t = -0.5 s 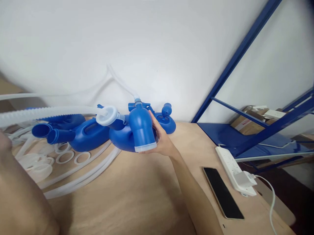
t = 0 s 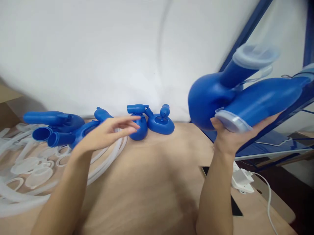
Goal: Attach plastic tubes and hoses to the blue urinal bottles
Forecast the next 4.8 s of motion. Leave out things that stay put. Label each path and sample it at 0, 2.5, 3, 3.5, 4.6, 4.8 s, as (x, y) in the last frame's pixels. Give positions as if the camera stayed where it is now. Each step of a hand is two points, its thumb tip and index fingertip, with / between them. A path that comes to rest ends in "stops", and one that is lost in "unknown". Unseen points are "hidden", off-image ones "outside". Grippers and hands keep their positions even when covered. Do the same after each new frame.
blue urinal bottle with hose: (221, 101) (199, 147) stops
blue urinal bottle: (161, 124) hidden (160, 158) (158, 158) (155, 160) (157, 163)
blue funnel attachment: (165, 111) hidden (162, 135) (160, 135) (156, 132) (163, 124)
white plastic ring: hidden (123, 146) (135, 149) (137, 152) (134, 159) (136, 160)
left hand: (135, 128)/(139, 115) (122, 147)/(124, 142) (137, 156)/(131, 157) (137, 159)/(143, 146) (106, 147)/(106, 150) (94, 161)/(88, 165)

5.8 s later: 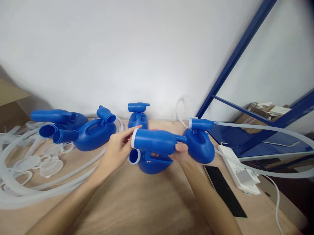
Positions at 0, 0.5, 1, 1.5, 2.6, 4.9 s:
blue urinal bottle: (155, 163) (155, 163) (155, 163) (155, 158) (153, 152) (151, 150)
blue funnel attachment: (157, 141) (146, 147) (160, 136) (155, 128) (155, 134) (150, 129)
white plastic ring: (134, 156) (134, 156) (134, 156) (138, 153) (131, 144) (126, 142)
white plastic ring: (134, 138) (122, 148) (136, 130) (149, 119) (148, 123) (144, 121)
left hand: (138, 135)/(144, 128) (113, 130)/(140, 129) (146, 144)/(141, 119) (145, 157)/(144, 150) unknown
right hand: (170, 141)/(153, 128) (153, 149)/(148, 135) (159, 144)/(161, 124) (153, 134)/(159, 126) (156, 150)/(155, 132) (171, 154)/(180, 114)

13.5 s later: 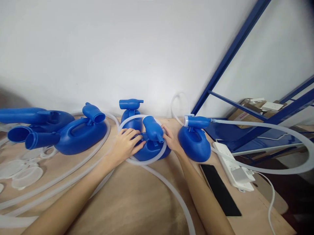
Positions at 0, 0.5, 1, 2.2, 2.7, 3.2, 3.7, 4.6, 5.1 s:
blue urinal bottle: (151, 149) (151, 150) (151, 150) (146, 145) (146, 145) (146, 145) (146, 145) (149, 145) (151, 145)
translucent corrugated hose with cap: (152, 161) (153, 162) (153, 162) (147, 126) (128, 131) (121, 130) (157, 125) (90, 139) (108, 125)
left hand: (142, 140)/(141, 139) (140, 136)/(138, 138) (140, 137)/(139, 137) (128, 123)/(122, 107) (102, 108)/(102, 94) (92, 108)/(95, 92) (93, 120)/(103, 105) (94, 149)/(106, 101) (136, 146)/(144, 136)
right hand: (161, 134)/(161, 133) (159, 134)/(160, 133) (159, 134)/(160, 134) (159, 175)/(141, 164) (150, 163)/(138, 135) (156, 206)/(147, 204) (127, 205)/(127, 192) (153, 134)/(155, 119) (155, 135)/(152, 127)

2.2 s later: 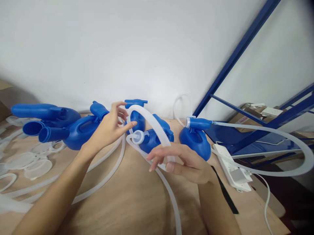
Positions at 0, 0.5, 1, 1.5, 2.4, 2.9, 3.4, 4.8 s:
blue urinal bottle: (154, 141) (154, 141) (154, 141) (154, 141) (153, 143) (155, 143) (158, 151) (163, 157)
blue funnel attachment: (163, 125) (163, 125) (163, 125) (163, 125) (160, 124) (157, 123) (160, 131) (161, 135)
translucent corrugated hose with cap: (155, 124) (136, 128) (129, 128) (160, 125) (114, 131) (117, 122) (114, 118) hidden
left hand: (136, 121)/(130, 106) (113, 107)/(113, 94) (105, 106)/(108, 92) (108, 116)/(117, 103) (116, 140)/(128, 100) (143, 142)/(149, 134) (147, 142)/(152, 133) unknown
right hand: (167, 167)/(152, 155) (155, 158)/(145, 133) (159, 199)/(150, 197) (131, 197)/(131, 186) (157, 132)/(159, 119) (158, 134)/(156, 126) (150, 135)/(156, 123) (155, 144)/(156, 127)

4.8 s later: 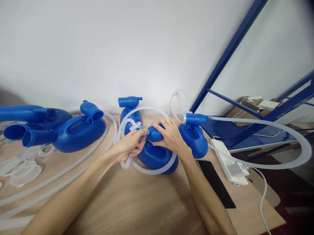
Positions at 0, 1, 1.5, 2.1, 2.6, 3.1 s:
translucent corrugated hose with cap: hidden (120, 144) (114, 146) stops

